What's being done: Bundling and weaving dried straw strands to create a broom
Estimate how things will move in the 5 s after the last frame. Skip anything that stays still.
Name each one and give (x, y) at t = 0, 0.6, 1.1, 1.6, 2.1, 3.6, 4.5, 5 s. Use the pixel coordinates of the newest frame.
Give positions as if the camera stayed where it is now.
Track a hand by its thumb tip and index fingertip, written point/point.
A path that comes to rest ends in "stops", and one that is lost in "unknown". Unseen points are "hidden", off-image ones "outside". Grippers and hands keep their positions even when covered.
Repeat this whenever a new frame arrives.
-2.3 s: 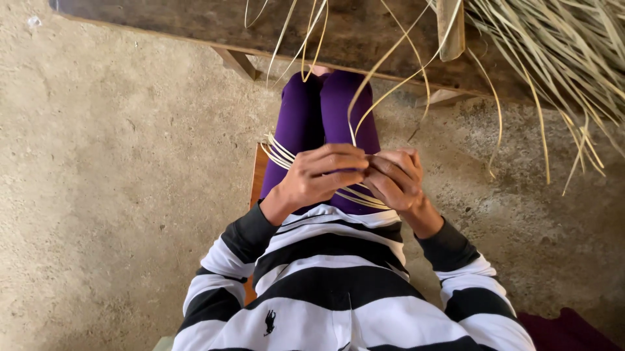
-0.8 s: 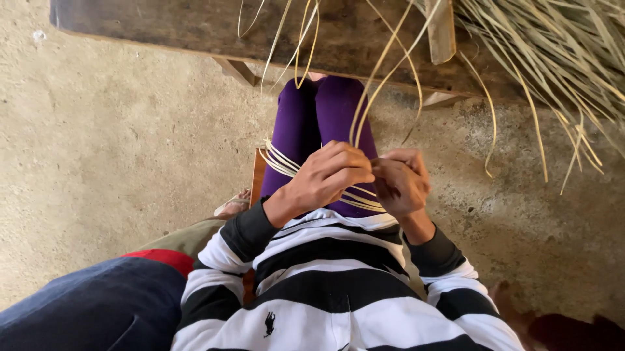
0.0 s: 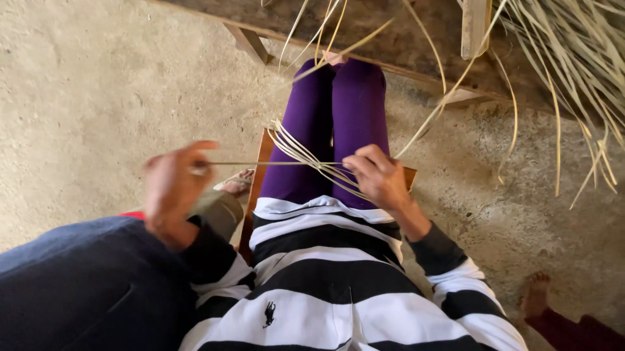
bundle of dried straw strands: (326, 171) (325, 179) (365, 164) (351, 177) (350, 173) (363, 161) (355, 169) (355, 168)
long single straw strand: (327, 163) (373, 178) (422, 187) (409, 194) (408, 198) (368, 171) (356, 175) (357, 176)
left hand: (215, 172)/(222, 150) (295, 170)/(291, 180) (351, 146)/(352, 127) (338, 144)/(322, 151) (317, 74)/(320, 63) (358, 166)/(363, 161) (349, 173)/(351, 174) (355, 175)/(354, 173)
right hand: (347, 160)/(346, 162) (326, 189)/(328, 193) (365, 184)/(366, 187) (355, 192)/(356, 197) (357, 198)/(353, 198) (363, 182)/(364, 181) (361, 179)/(359, 173) (359, 177)/(358, 175)

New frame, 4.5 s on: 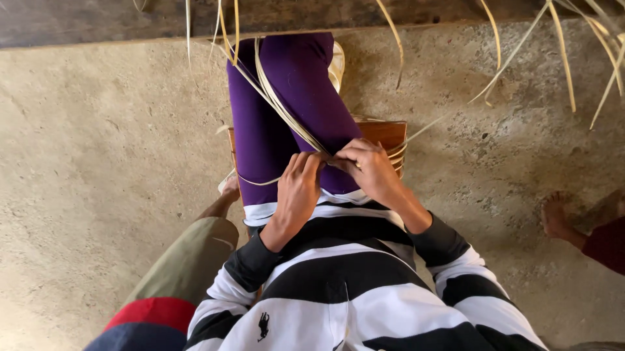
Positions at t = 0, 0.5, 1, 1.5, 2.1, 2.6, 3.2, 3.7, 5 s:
left hand: (322, 163)/(325, 163) (328, 163)/(327, 162) (323, 165)/(324, 165) (324, 168)/(318, 168) (332, 167)/(329, 163) stops
right hand: (339, 161)/(335, 155) (336, 161)/(334, 159) (335, 163)/(335, 161) (334, 164)/(334, 164) (341, 166)/(338, 162) (336, 162)/(334, 160) (345, 171)/(347, 167) (337, 172)/(338, 172) (344, 155)/(338, 143)

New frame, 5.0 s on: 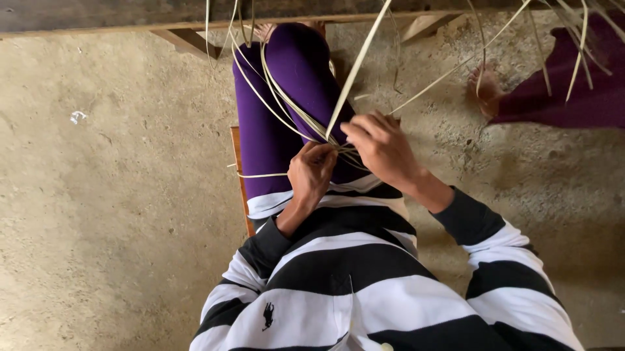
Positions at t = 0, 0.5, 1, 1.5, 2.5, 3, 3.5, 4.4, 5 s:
bundle of dried straw strands: (334, 145) (335, 147) (336, 147) (336, 144) (330, 142) (327, 144) (334, 149) (325, 114) (326, 113)
long single straw strand: (346, 145) (345, 151) (347, 151) (372, 175) (353, 175) (353, 176) hidden hidden hidden
left hand: (336, 153)/(335, 149) (332, 152)/(336, 151) (336, 155)/(335, 153) (338, 149)/(334, 149) (336, 151)/(333, 149) (335, 151)/(333, 151) (337, 151)/(332, 152) (326, 117)/(325, 117) (328, 117)/(324, 115)
right hand: (348, 137)/(342, 126) (344, 160)/(343, 159) (348, 155)/(343, 159) (433, 218)/(430, 218) (333, 141)/(334, 141) (327, 147)/(329, 142) (217, 203)/(210, 195) (328, 111)/(328, 113) (329, 111)/(330, 109)

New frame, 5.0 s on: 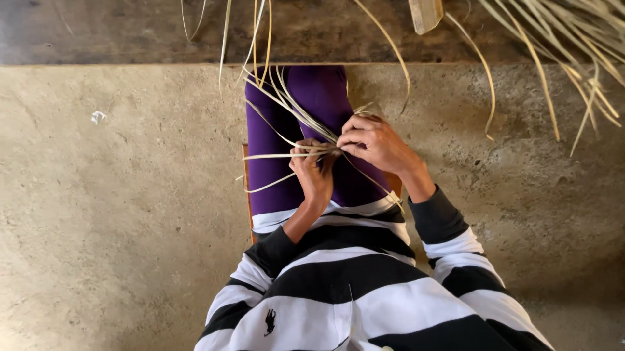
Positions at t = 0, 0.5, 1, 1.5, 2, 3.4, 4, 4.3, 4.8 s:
left hand: (338, 149)/(334, 147) (328, 159)/(333, 157) (335, 152)/(331, 143) (337, 151)/(331, 142) (334, 152)/(315, 147) (320, 144)/(322, 156) (336, 161)/(323, 158) (332, 151)/(332, 151) (336, 147)/(336, 147)

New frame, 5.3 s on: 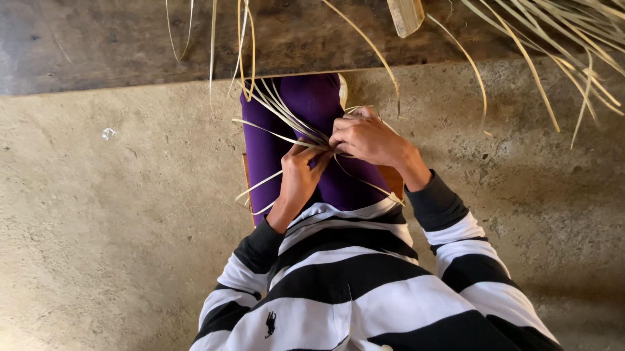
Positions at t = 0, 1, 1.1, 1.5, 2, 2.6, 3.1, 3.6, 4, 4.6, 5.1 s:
right hand: (333, 152)/(341, 148) (329, 143)/(332, 140) (338, 150)/(343, 149) (339, 163)/(341, 163) (338, 160)/(340, 159) (376, 174)/(384, 149) (349, 178)/(342, 174) (345, 181)/(350, 178) (328, 168)/(331, 170) (340, 161)/(342, 167) (334, 148)/(331, 148)

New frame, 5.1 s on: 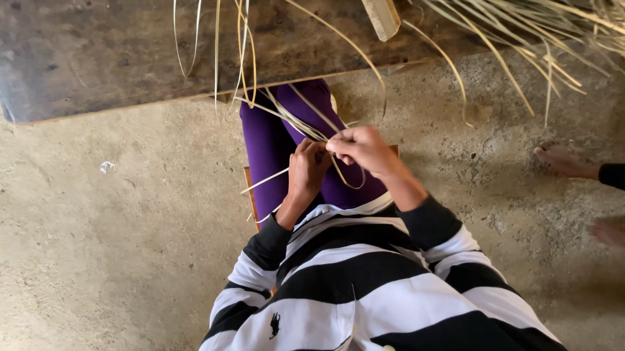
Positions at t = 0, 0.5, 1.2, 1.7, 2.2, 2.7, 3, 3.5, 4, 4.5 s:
right hand: (335, 145)/(332, 147) (343, 148)/(343, 147) (339, 161)/(341, 160) (446, 164)/(430, 179) (408, 144)/(450, 122) (342, 157)/(337, 144) (339, 158)/(336, 143) (332, 155)/(333, 147) (330, 159)/(332, 156) (330, 161)/(330, 157)

